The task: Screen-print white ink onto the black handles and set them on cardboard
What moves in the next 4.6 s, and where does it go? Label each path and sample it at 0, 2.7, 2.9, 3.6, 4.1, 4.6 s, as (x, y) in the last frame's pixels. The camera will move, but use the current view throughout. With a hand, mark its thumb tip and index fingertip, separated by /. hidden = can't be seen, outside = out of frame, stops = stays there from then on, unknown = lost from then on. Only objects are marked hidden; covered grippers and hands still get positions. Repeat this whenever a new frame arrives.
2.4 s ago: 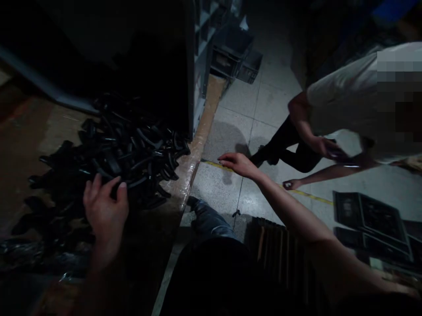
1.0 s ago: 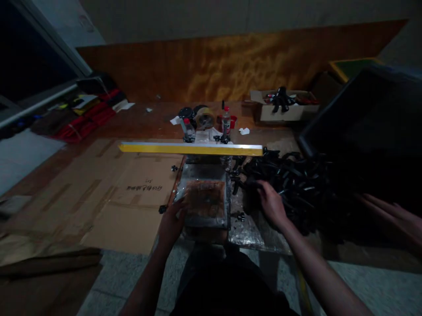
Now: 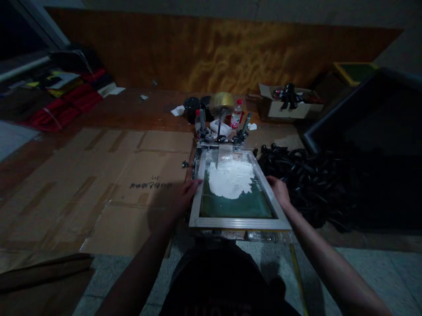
aluminium screen-printing frame with green mesh: (234, 188) (240, 148) (240, 148) (244, 162) (228, 192) (229, 191)
small ink squeegee: (225, 158) hidden hidden hidden (222, 166) (221, 187)
black plastic handle: hidden (255, 170) (254, 171) (221, 189) hidden hidden
right hand: (262, 178)/(259, 180) (249, 182)/(248, 179) (254, 184)/(254, 178) (233, 194)/(228, 189) (228, 170)/(226, 163) (231, 194)/(226, 193)

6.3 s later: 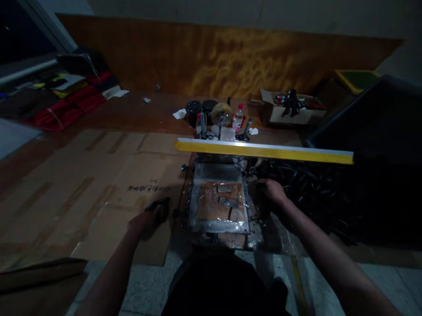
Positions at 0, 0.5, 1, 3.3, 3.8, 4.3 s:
aluminium screen-printing frame with green mesh: (254, 153) (267, 148) (235, 194) (250, 151) (250, 151) (233, 194)
black plastic handle: (163, 205) (159, 208) (149, 213) stops
black plastic handle: (261, 185) (219, 193) hidden hidden hidden (157, 209)
black plastic handle: hidden hidden hidden (255, 188) (219, 194) hidden
left hand: (159, 207)/(153, 217) (176, 157)/(184, 156) (194, 187)/(199, 185) unknown
right hand: (262, 189)/(255, 185) (233, 191)/(236, 192) (261, 179)/(259, 180) (258, 193)/(253, 193) (221, 197)/(218, 190) (261, 175)/(254, 181)

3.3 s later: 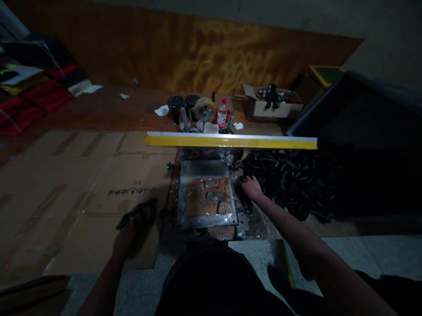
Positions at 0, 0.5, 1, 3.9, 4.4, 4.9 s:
aluminium screen-printing frame with green mesh: (226, 143) (226, 143) (218, 187) (234, 142) (214, 191) (215, 191)
small ink squeegee: (199, 159) (199, 159) (199, 159) (199, 159) (199, 159) (201, 195)
black plastic handle: (242, 181) (205, 190) hidden hidden (140, 207) (140, 207)
right hand: (245, 185)/(241, 186) (209, 192)/(206, 185) (246, 167)/(241, 174) (212, 195)/(204, 191) (227, 165)/(227, 153) (216, 198)/(211, 199)

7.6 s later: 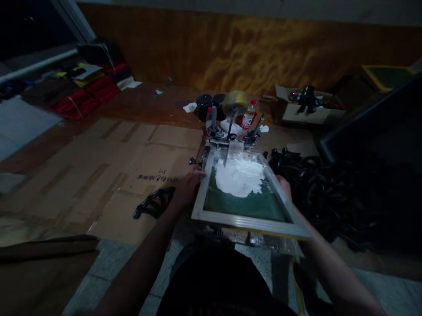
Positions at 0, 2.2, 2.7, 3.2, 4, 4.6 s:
aluminium screen-printing frame with green mesh: (243, 188) (252, 146) stops
bunch of black plastic handles: hidden hidden (148, 196) (145, 176) stops
left hand: (198, 172)/(205, 173) (184, 206)/(190, 205) unknown

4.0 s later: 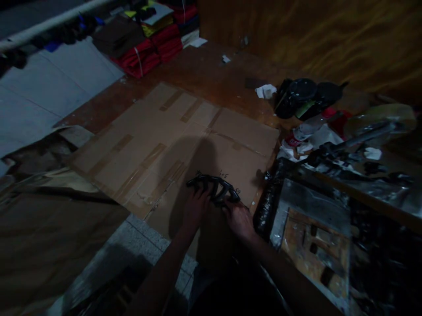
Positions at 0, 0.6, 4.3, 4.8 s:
aluminium screen-printing frame with green mesh: (366, 191) (366, 191) (320, 239) (294, 227)
small ink squeegee: (397, 227) (397, 227) (397, 227) (341, 268)
bunch of black plastic handles: (214, 188) (216, 187) (293, 147) (293, 147)
left hand: (208, 197)/(209, 191) (217, 205)/(214, 192) (335, 244)/(323, 235) (291, 237)/(281, 216)
right hand: (225, 209)/(223, 203) (223, 210)/(222, 199) (420, 262)/(391, 240) (339, 263)/(327, 255)

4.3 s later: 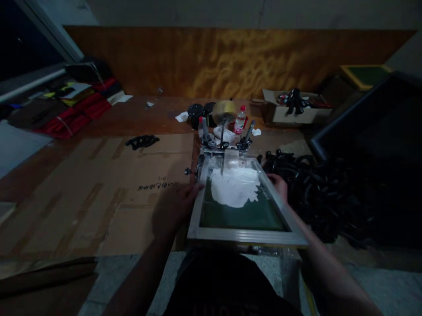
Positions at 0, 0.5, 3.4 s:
small ink squeegee: (230, 162) (222, 201) (228, 164)
left hand: (198, 185)/(202, 186) (204, 201)/(201, 192) (196, 188)/(202, 185)
right hand: (263, 177)/(256, 174) (231, 201)/(227, 201) (263, 183)/(259, 183)

